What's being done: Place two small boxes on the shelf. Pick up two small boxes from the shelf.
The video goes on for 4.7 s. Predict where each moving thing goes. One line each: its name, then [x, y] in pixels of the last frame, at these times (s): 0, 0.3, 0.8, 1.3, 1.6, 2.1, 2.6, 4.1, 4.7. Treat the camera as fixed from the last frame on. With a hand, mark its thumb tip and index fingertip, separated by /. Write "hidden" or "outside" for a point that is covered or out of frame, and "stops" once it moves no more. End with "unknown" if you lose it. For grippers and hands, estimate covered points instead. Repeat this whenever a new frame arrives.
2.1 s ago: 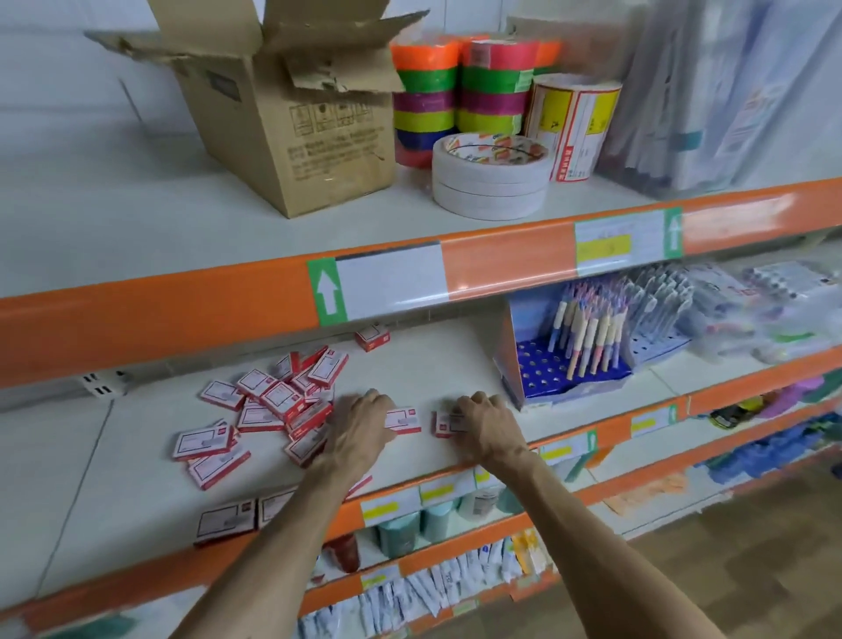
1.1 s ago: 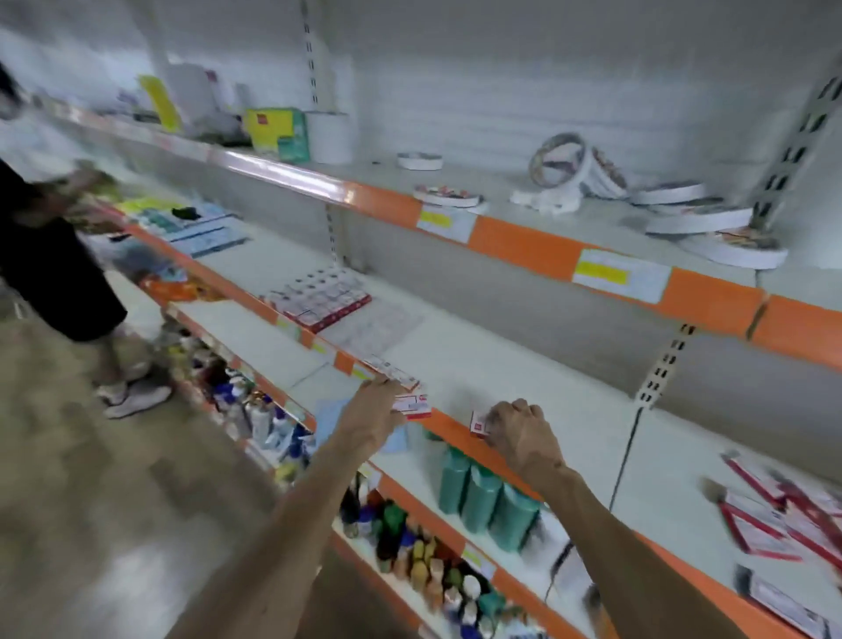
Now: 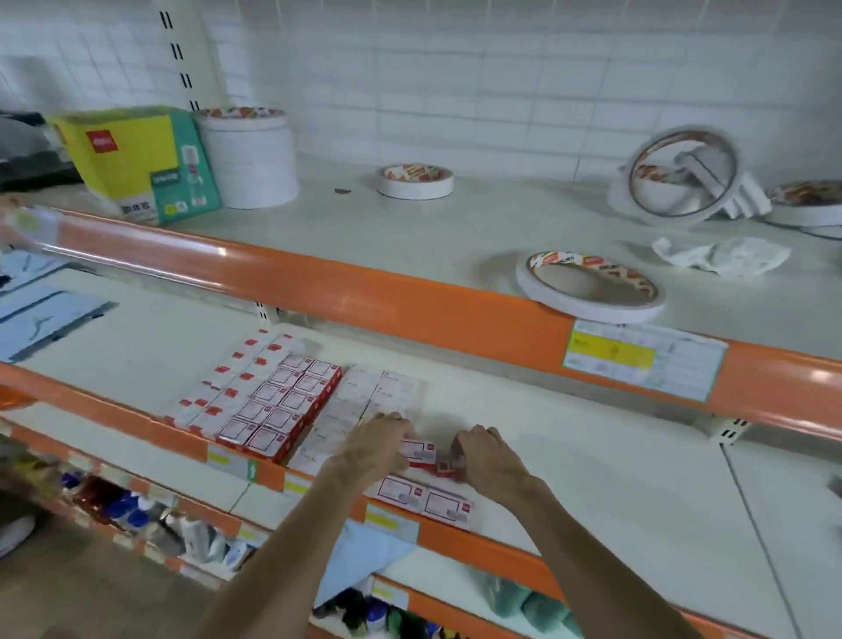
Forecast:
small red and white staple box: [417, 452] [418, 465] [417, 469] [416, 470] [416, 470] [418, 471] [421, 473] hidden hidden
small red and white staple box: [450, 465] [453, 475] [484, 481] [476, 477] [465, 478] [455, 484] [455, 483] hidden hidden
left hand: [408, 459]/[416, 428] [407, 471]/[418, 444] [409, 463]/[417, 450] [406, 465]/[416, 448] [408, 465]/[415, 451] [405, 464]/[417, 448] [414, 460]/[432, 447] outside outside
right hand: [472, 460]/[461, 445] [476, 478]/[467, 462] [493, 469]/[512, 460] [497, 479]/[508, 486] [478, 482]/[476, 458] [469, 492]/[462, 469] [472, 500]/[480, 466] outside outside

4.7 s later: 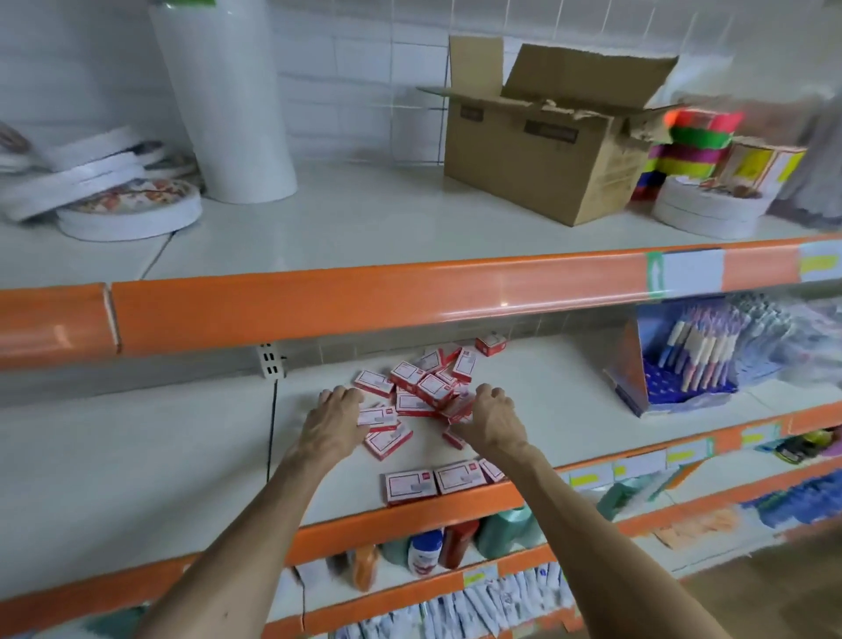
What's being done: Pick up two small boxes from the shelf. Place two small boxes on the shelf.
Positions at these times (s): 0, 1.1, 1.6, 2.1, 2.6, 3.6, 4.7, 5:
small red and white staple box: [378, 416] [380, 415] [271, 455] outside outside outside outside outside
small red and white staple box: [458, 407] [456, 400] [361, 421] [35, 527] outside outside outside outside
left hand: [368, 423]/[361, 394] [373, 421]/[366, 403] [261, 464]/[253, 437] outside outside outside outside outside
right hand: [451, 421]/[481, 397] [437, 417]/[463, 385] [351, 444]/[373, 406] [26, 558]/[86, 488] outside outside outside outside

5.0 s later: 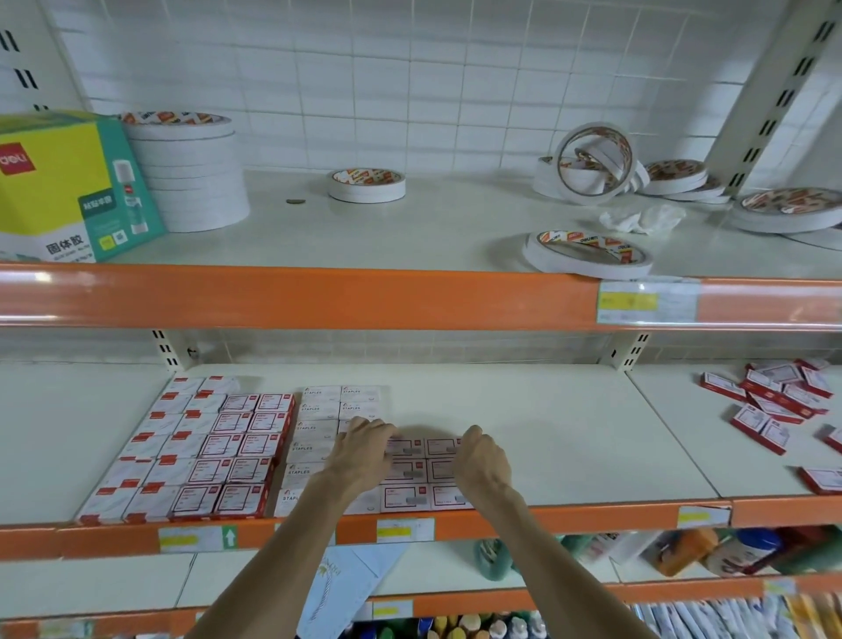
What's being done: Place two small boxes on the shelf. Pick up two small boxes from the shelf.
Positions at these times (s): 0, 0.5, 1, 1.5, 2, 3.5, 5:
small red and white staple box: [751, 418] [751, 418] [751, 418] [751, 418] [751, 418] [759, 437] [361, 534]
small red and white staple box: [834, 439] [834, 439] [834, 439] [834, 439] [834, 439] [822, 442] [459, 463]
left hand: [389, 453]/[399, 429] [392, 447]/[401, 420] [644, 458]/[656, 438] outside outside [764, 456]/[769, 426] [351, 569]/[343, 516]
right hand: [476, 452]/[472, 445] [465, 458]/[476, 437] [787, 505]/[778, 484] outside outside outside [480, 474]/[474, 447]

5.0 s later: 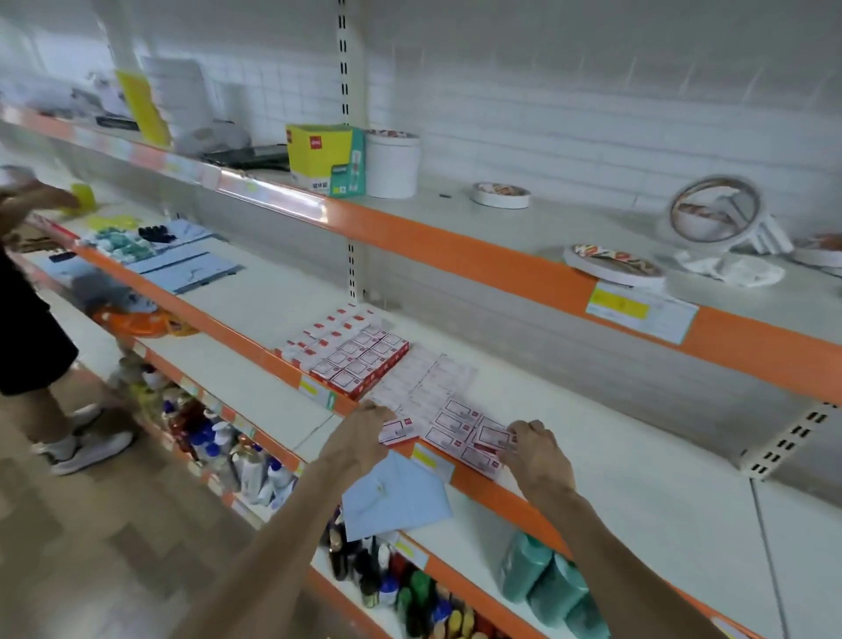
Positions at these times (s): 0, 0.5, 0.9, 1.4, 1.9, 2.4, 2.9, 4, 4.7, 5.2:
small red and white staple box: [397, 430] [442, 380] [473, 389] [479, 393] [480, 394] [475, 402] [477, 403] hidden hidden hidden
small red and white staple box: [496, 437] [498, 398] [513, 408] [530, 416] [533, 420] [504, 418] [504, 417] hidden hidden hidden
left hand: [380, 441]/[392, 411] [427, 382]/[443, 359] [462, 391]/[477, 369] [466, 391]/[483, 374] [463, 391]/[482, 378] [467, 389]/[480, 388] [466, 390]/[482, 387] outside outside outside
right hand: [502, 446]/[511, 427] [503, 401]/[509, 389] [515, 409]/[526, 398] [534, 413]/[551, 417] [536, 405]/[548, 397] [500, 400]/[520, 409] [521, 413]/[524, 407] outside outside outside

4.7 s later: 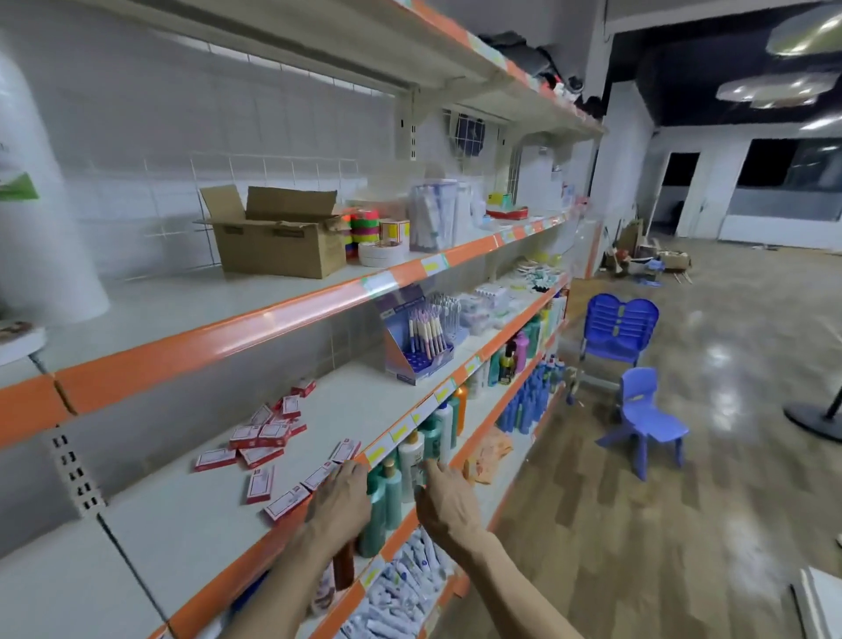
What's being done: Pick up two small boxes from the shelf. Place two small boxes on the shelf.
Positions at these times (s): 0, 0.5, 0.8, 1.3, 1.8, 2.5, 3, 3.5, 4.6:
small red and white staple box: [287, 501] [287, 501] [287, 501] [287, 497] [283, 504] [270, 484] [147, 602] outside outside
small red and white staple box: [345, 451] [345, 451] [345, 451] [338, 454] [339, 459] [327, 438] [229, 505] outside outside
left hand: [357, 487]/[365, 468] [317, 423]/[319, 401] [278, 441]/[278, 424] [290, 492]/[284, 476] [286, 508]/[284, 483] [281, 481]/[263, 463] [172, 595]/[139, 583] outside outside
right hand: [423, 486]/[421, 471] [372, 394]/[369, 380] [341, 406]/[331, 393] [349, 434]/[327, 436] [352, 445]/[338, 441] [343, 427]/[335, 422] [252, 484]/[239, 481] outside outside

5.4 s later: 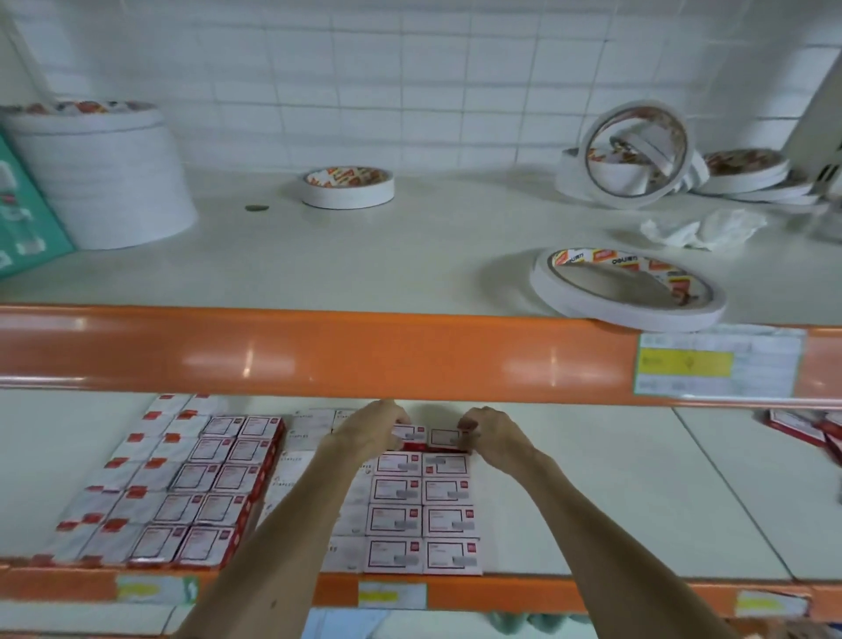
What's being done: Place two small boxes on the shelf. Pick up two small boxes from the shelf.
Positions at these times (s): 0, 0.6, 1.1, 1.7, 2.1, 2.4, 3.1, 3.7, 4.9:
small red and white staple box: [446, 464] [446, 464] [446, 464] [446, 464] [446, 464] [446, 464] [446, 464] [446, 464] [492, 466]
left hand: [401, 445]/[406, 419] [374, 436]/[408, 418] [509, 440]/[529, 429] [835, 591]/[834, 582] [691, 529]/[696, 520] [631, 498]/[640, 492] [377, 520]/[382, 494] [366, 479]/[368, 449] [387, 475]/[394, 447]
right hand: [458, 437]/[463, 432] [472, 443]/[459, 417] [665, 501]/[659, 466] outside [827, 568]/[813, 532] [755, 518]/[744, 485] [510, 491]/[495, 461] [470, 459]/[457, 447] [515, 479]/[496, 437]

